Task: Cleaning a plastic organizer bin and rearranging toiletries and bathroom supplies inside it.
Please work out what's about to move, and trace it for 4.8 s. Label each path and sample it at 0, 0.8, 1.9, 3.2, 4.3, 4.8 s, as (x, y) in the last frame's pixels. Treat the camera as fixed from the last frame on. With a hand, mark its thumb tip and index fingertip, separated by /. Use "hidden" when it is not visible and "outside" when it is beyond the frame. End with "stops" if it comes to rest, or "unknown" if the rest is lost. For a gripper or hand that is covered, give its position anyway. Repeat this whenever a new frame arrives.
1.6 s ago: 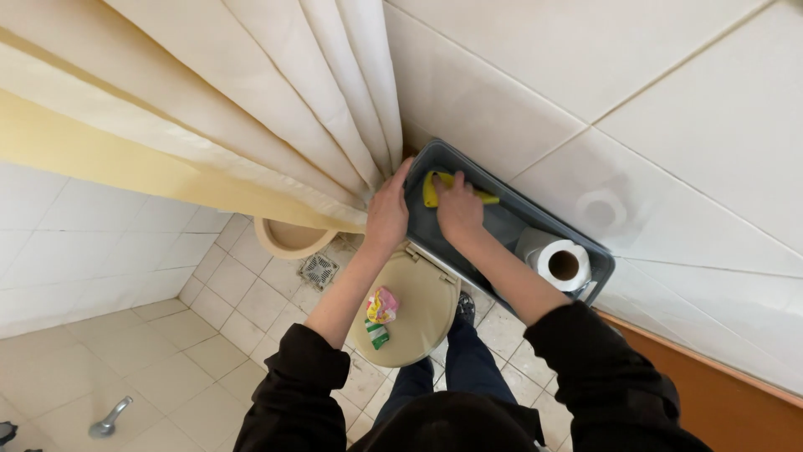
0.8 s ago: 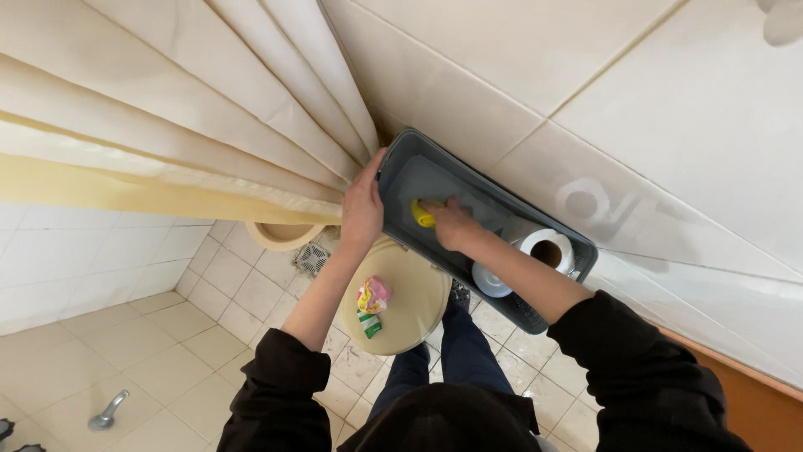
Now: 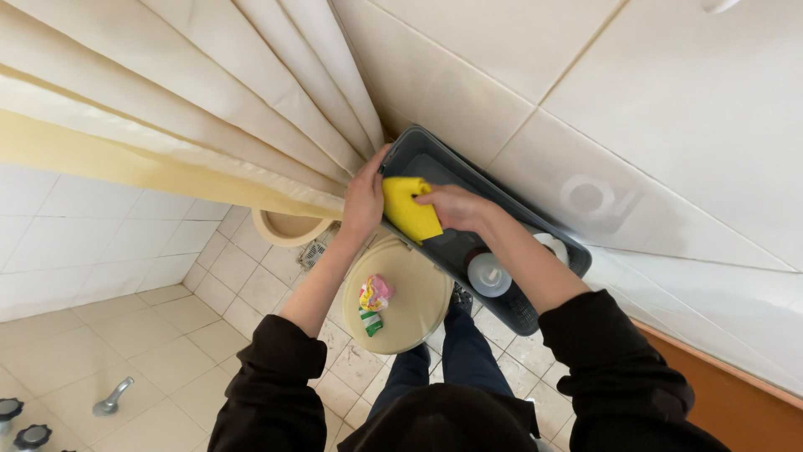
yellow cleaning cloth: (409, 207) (402, 203) (282, 368) (313, 338) (254, 355) (253, 357)
pink sanitary pad package: (375, 293) (375, 293) (375, 293) (477, 204) (355, 289) (363, 274)
left hand: (377, 174)/(387, 144) (379, 173)/(387, 148) (275, 387)/(266, 368) (304, 357)/(291, 337) (266, 375)/(245, 334) (278, 375)/(246, 342)
right hand: (414, 199)/(401, 193) (403, 202)/(394, 199) (356, 312)/(357, 284) (501, 226)/(485, 211) (353, 292)/(354, 265) (352, 287)/(357, 250)

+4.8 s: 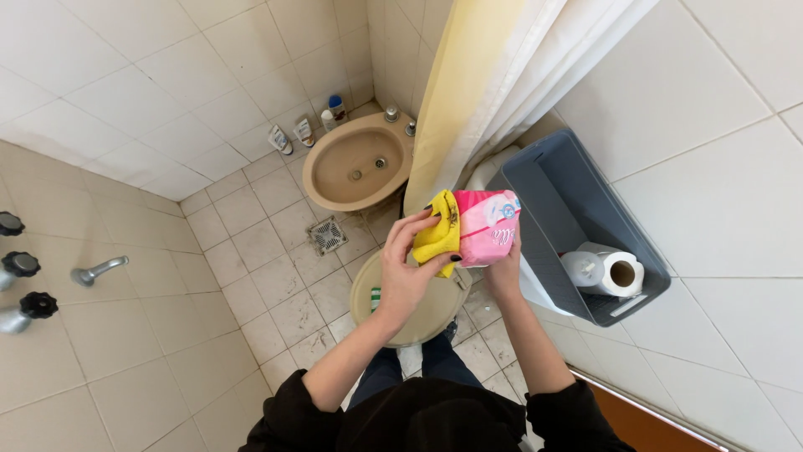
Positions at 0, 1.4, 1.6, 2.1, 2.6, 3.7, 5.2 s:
yellow cleaning cloth: (438, 234) (395, 216) (392, 217) (406, 222) (405, 221) (397, 243) (405, 251)
pink sanitary pad package: (486, 227) (531, 245) (535, 243) (534, 215) (539, 221) (546, 158) (523, 160)
left hand: (452, 256)/(439, 219) (404, 233)/(391, 205) (400, 234)/(387, 209) (410, 235)/(402, 207) (408, 235)/(402, 208) (400, 249)/(396, 229) (408, 258)/(404, 240)
right hand: (488, 229)/(502, 202) (508, 230)/(496, 233) (509, 229)/(502, 235) (509, 226)/(489, 222) (512, 229)/(498, 227) (584, 162)/(550, 161) (534, 180)/(522, 144)

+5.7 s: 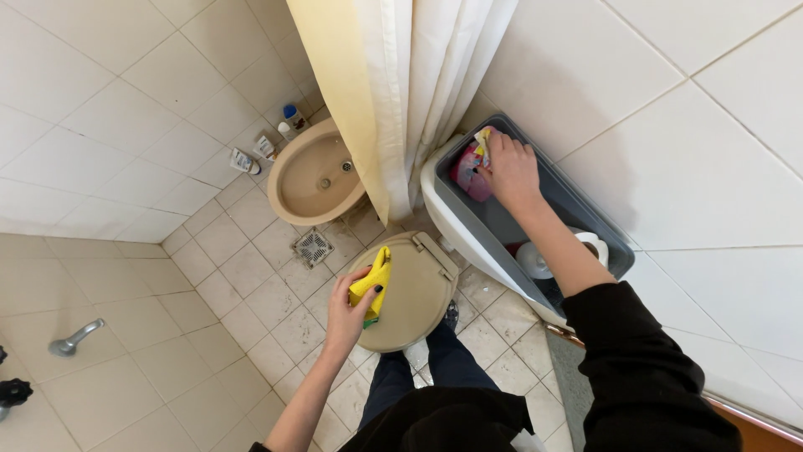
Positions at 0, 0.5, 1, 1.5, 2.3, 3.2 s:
yellow cleaning cloth: (371, 284) (369, 285) (326, 293) (305, 314) (364, 284) (441, 258)
pink sanitary pad package: (474, 167) (476, 160) (494, 153) stops
translucent plastic bottle: (532, 260) (532, 260) (532, 260) (532, 260) (522, 220) (467, 193)
left hand: (374, 290)/(370, 271) (371, 292)/(366, 273) (326, 293)/(323, 281) (303, 315)/(301, 306) (363, 287)/(359, 274) (440, 269)/(425, 211)
right hand: (480, 172)/(491, 135) (477, 184)/(493, 132) (501, 191)/(511, 168) (454, 276)/(448, 266) (532, 242)/(508, 209) (483, 207)/(452, 178)

